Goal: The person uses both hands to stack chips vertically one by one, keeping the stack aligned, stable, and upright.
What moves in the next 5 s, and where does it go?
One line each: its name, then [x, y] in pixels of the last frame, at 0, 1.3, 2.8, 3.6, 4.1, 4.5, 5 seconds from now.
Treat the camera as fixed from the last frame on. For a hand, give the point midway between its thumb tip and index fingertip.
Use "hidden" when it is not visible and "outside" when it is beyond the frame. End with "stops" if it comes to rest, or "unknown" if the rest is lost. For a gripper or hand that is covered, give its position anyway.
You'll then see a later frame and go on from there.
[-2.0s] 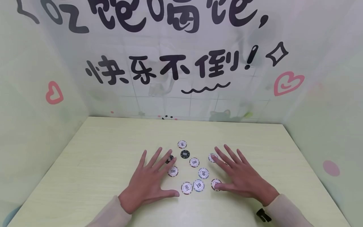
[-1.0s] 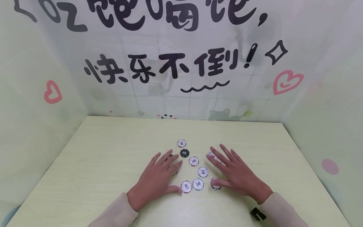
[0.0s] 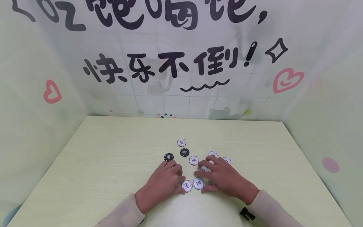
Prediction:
white and blue 10 chip: [199, 183] [198, 183] [192, 183] [187, 185] stops
right hand: [192, 182] [194, 182] [189, 181] [182, 184] [182, 185] [184, 183] [193, 176]

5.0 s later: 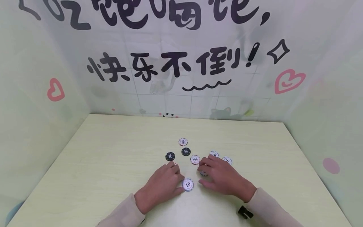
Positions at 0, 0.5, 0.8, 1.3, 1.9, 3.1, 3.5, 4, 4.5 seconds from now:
right hand: [194, 175] [200, 170] [200, 170] stops

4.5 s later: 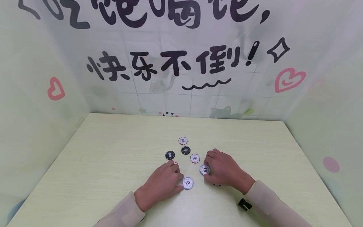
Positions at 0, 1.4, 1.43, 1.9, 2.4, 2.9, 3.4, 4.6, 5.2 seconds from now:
white and blue 10 chip: [205, 170] [201, 173] [201, 173] [200, 173] [198, 174] [196, 176] [194, 177] [189, 182] [188, 182]
right hand: [202, 169] [199, 172] [199, 172] [197, 173] [194, 174] [192, 175] [190, 176] [184, 181] [183, 182]

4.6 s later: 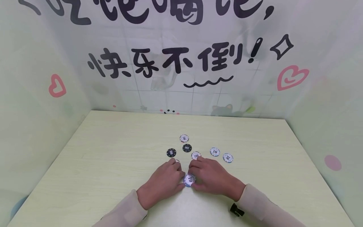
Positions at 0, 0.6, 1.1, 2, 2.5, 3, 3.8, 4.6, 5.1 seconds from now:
white and red 100 chip: hidden hidden hidden [218, 178] [218, 177] [218, 177] [215, 176] [209, 175] [204, 174]
right hand: [185, 178] [185, 179] [195, 176] [211, 178] [215, 178] [214, 178] [212, 176] [205, 176] [200, 175]

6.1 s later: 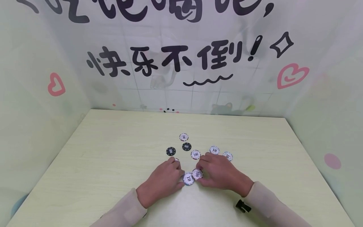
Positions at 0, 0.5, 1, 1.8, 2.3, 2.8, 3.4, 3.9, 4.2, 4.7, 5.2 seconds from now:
white and red 100 chip: [197, 174] [192, 177] [189, 178] stops
right hand: [193, 175] [188, 176] [185, 178] [188, 176] [205, 164] [215, 158] [222, 158] stops

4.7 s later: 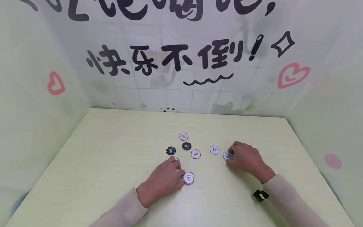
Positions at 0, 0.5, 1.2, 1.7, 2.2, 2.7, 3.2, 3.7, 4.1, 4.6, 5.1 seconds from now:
white and blue 10 chip: [228, 156] [227, 157] [223, 160] [218, 162] [211, 166] [205, 169] [200, 171] [192, 175] [189, 177] stops
right hand: [224, 158] [224, 159] [219, 160] [215, 163] [209, 167] [202, 169] [196, 173] [189, 176] [187, 177] [185, 178] [188, 178]

